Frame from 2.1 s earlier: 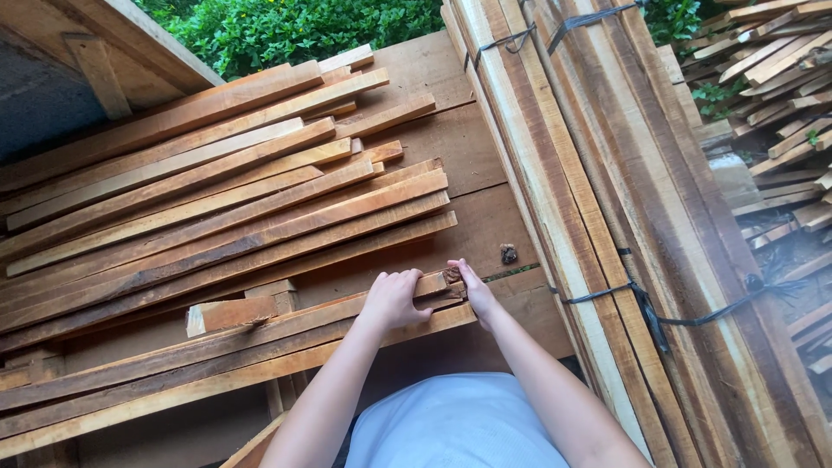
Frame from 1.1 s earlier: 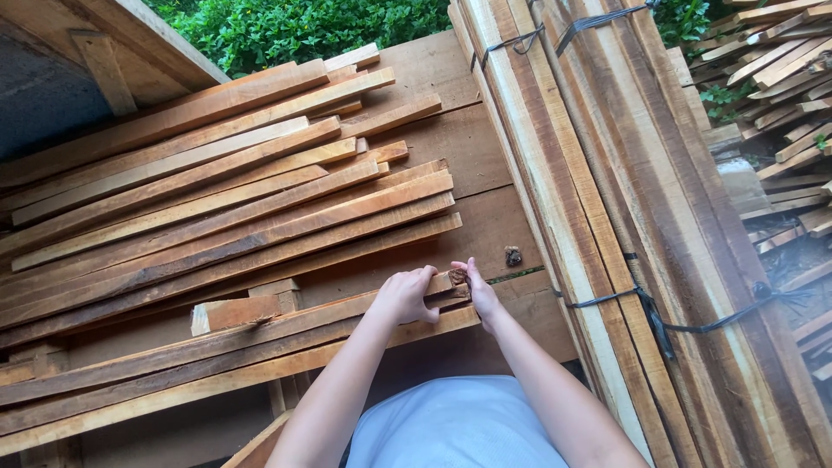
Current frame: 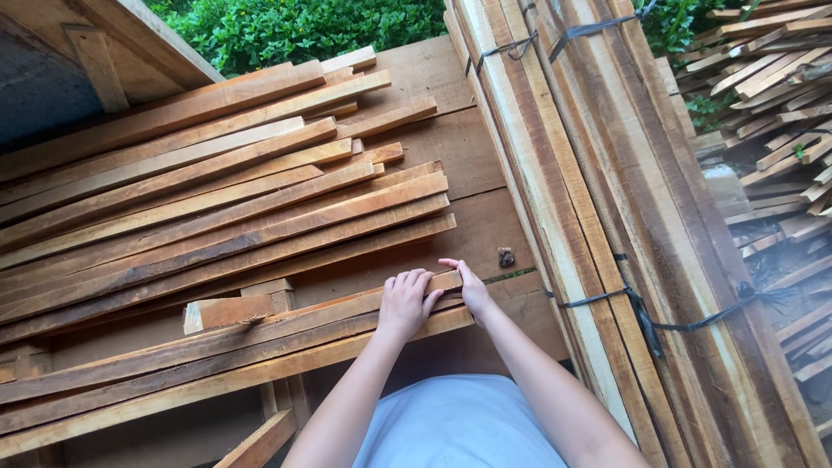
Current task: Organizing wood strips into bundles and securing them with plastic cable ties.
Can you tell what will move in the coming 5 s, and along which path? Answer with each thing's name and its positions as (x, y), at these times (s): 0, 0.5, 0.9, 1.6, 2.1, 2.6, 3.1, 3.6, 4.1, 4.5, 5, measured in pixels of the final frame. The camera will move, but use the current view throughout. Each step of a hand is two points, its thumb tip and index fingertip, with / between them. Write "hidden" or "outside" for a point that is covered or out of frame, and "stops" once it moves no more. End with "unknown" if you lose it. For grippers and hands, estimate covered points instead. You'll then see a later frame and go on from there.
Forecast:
bundle of long wood strips: (182, 369) (181, 368) (184, 371) (167, 370) (151, 376) (160, 376) (141, 385) (160, 382) (153, 380) stops
left hand: (440, 294)/(432, 276) (441, 335)/(440, 277) (440, 336)/(440, 278) (418, 336)/(406, 278) (309, 347)/(308, 329) (238, 383)/(219, 331) (243, 387)/(221, 332) (161, 412)/(131, 369) (148, 412)/(125, 361) (147, 411)/(123, 355) (41, 405)/(111, 395)
right hand: (461, 262)/(438, 260) (460, 259)/(440, 255) (471, 252)/(447, 254) (416, 313)/(420, 276) (320, 374)/(312, 325) (310, 370)/(303, 319) (217, 380)/(220, 352) (183, 419)/(157, 360) (181, 409)/(158, 360) (175, 405)/(156, 356) (217, 361)/(233, 352)

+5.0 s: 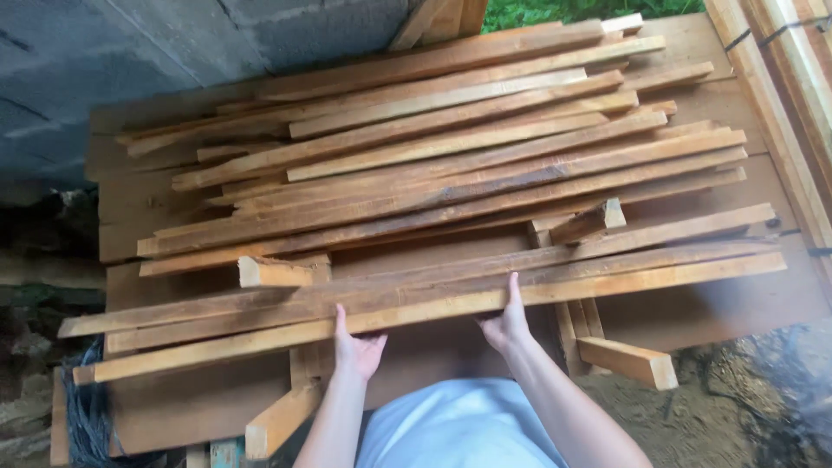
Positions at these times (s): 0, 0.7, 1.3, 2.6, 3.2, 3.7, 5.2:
bundle of long wood strips: (432, 291) (427, 288) (430, 291) (436, 290) (435, 289) (435, 290) (385, 291)
left hand: (336, 307)/(364, 312) (341, 290)/(356, 308) (348, 314)/(353, 318) (430, 324)/(408, 266) (429, 324)/(410, 266) (428, 324)/(411, 267) (377, 427)/(383, 433)
right hand: (515, 275)/(493, 277) (409, 264)/(423, 251) (405, 297)/(421, 257) (461, 320)/(461, 256) (466, 318)/(464, 257) (464, 320)/(465, 259) (295, 337)/(291, 320)

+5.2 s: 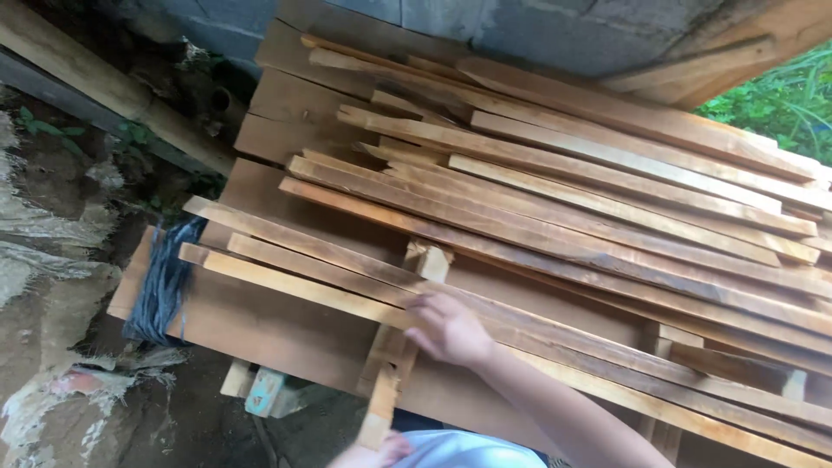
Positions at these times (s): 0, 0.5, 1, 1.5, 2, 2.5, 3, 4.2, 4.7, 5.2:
bundle of long wood strips: (520, 341) (497, 320) (500, 324) (498, 320) (489, 322) (501, 323) (491, 332) (523, 329) stops
left hand: (404, 440)/(407, 450) (333, 266)/(344, 299) (335, 269)/(347, 293) (331, 272)/(347, 292) (330, 266)/(347, 295) (338, 271)/(314, 292) (344, 279)/(335, 255) (181, 306)/(184, 297) (199, 308)/(197, 295) (201, 309)/(198, 298)
right hand: (407, 333)/(408, 313) (320, 251)/(363, 264) (320, 265)/(364, 266) (315, 257)/(359, 258) (334, 273)/(351, 249) (372, 316)/(368, 265) (361, 315)/(367, 267) (190, 294)/(206, 277) (198, 288)/(210, 285) (250, 256)/(233, 253)

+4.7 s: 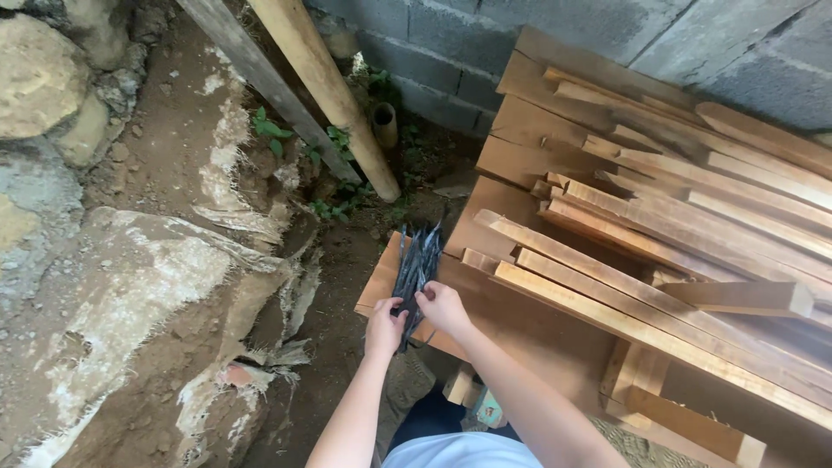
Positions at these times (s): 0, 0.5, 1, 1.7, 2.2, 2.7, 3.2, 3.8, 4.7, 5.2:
bundle of long wood strips: (793, 371) (793, 371) (793, 371) (757, 386) (772, 395) stops
black plastic tie strip: hidden (542, 294) (645, 280) (616, 340) (619, 368) (625, 344) (621, 302) (612, 304) (613, 313) (632, 311)
left hand: (407, 316)/(402, 303) (400, 317)/(397, 306) (493, 318)/(489, 314) (535, 333)/(547, 323) (551, 354)/(566, 370) (589, 362)/(592, 381) (624, 313)/(611, 296) (641, 305)/(621, 302) (643, 265)/(615, 278) (643, 306)/(632, 308)
right hand: (418, 298)/(423, 296) (541, 282)/(524, 276) (631, 269)/(630, 260) (579, 281)/(579, 289) (642, 319)/(626, 300) (656, 328)/(650, 312) (642, 286)/(636, 304) (627, 291)/(622, 297) (619, 308)/(614, 307) (636, 291)/(633, 308)

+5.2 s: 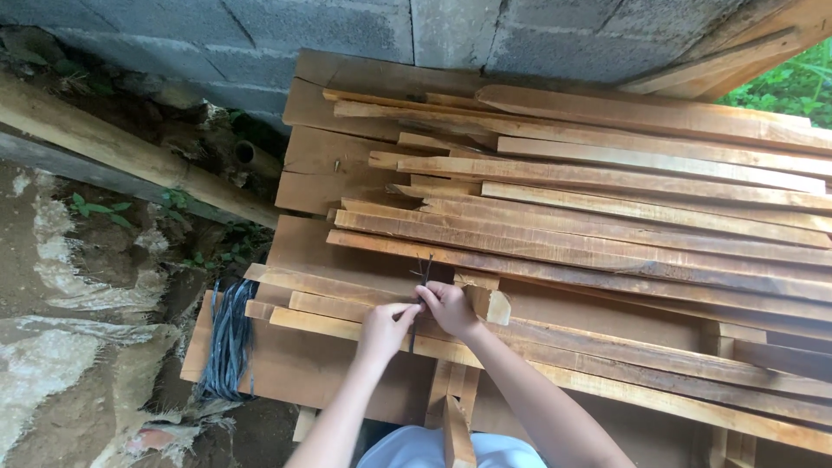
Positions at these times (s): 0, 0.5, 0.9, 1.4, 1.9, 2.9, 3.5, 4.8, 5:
black plastic tie strip: (416, 312) (410, 310) (409, 314) (413, 309) (416, 306) (415, 311) (417, 316) (415, 291) (417, 292)
left hand: (419, 307)/(418, 308) (413, 306)/(414, 308) (411, 306)/(411, 307) (412, 303)/(412, 311) (406, 328)/(412, 335) (414, 331)/(416, 349) (416, 332)/(415, 349) (405, 302)/(409, 285) (401, 296)/(411, 295)
right hand: (420, 290)/(420, 308) (419, 304)/(410, 303) (423, 312)/(417, 312) (415, 300)/(408, 303) (423, 277)/(417, 291) (417, 276)/(412, 288) (418, 290)/(416, 297) (413, 280)/(413, 296) (413, 281)/(412, 295)

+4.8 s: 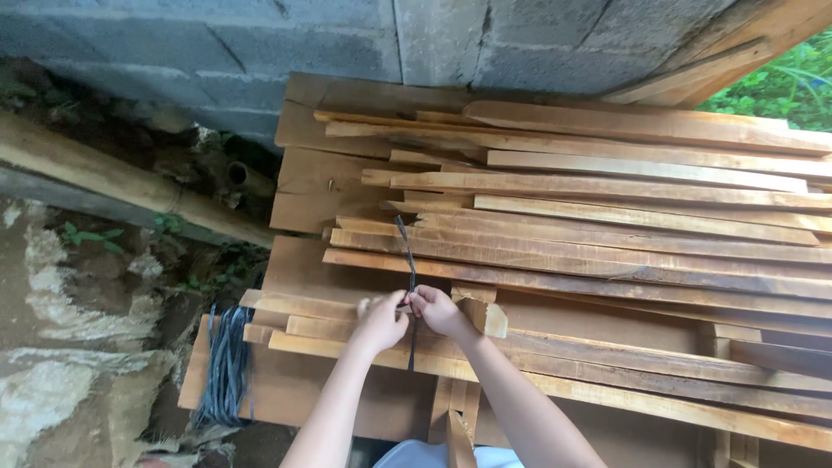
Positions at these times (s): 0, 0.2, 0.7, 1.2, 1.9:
left hand: (402, 315)/(406, 298) (398, 309)/(408, 308) stops
right hand: (409, 293)/(410, 309) (410, 294)/(409, 308) (410, 300)/(411, 297) (422, 313)/(414, 311) (420, 323)/(419, 317)

